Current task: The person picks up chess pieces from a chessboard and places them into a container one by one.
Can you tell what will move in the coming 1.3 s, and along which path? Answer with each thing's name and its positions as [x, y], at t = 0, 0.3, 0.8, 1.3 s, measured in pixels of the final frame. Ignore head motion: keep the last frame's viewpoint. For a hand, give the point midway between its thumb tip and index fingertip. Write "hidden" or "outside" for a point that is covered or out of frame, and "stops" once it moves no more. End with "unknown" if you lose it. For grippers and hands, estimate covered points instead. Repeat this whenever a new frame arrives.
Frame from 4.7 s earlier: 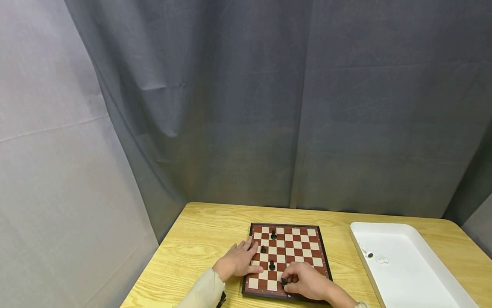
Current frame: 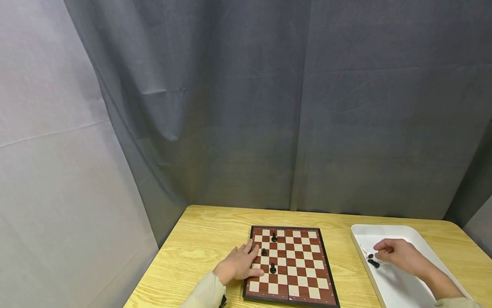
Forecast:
right hand: [376, 249] [365, 248] [343, 246] unknown

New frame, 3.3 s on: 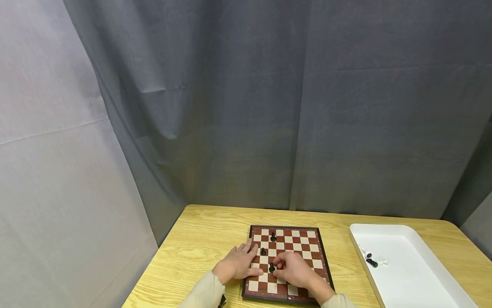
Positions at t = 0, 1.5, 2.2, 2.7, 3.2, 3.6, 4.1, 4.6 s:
tall black chess piece: [271, 268] [275, 269] [290, 265] [304, 260] [318, 254] [330, 248] [345, 242] [359, 238]
right hand: [278, 265] [279, 268] [293, 264] [307, 261] [320, 254] [332, 249] [347, 243] [360, 241]

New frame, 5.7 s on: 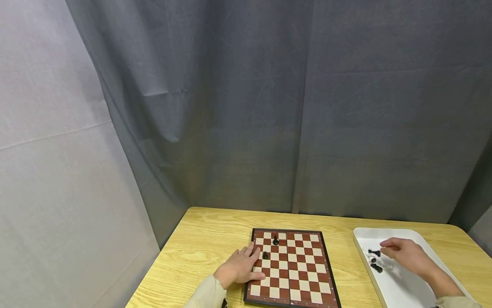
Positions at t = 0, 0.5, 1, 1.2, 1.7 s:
tall black chess piece: [375, 252] [376, 264] [376, 264] hidden hidden
right hand: [382, 245] [378, 241] [361, 239] [353, 240] unknown

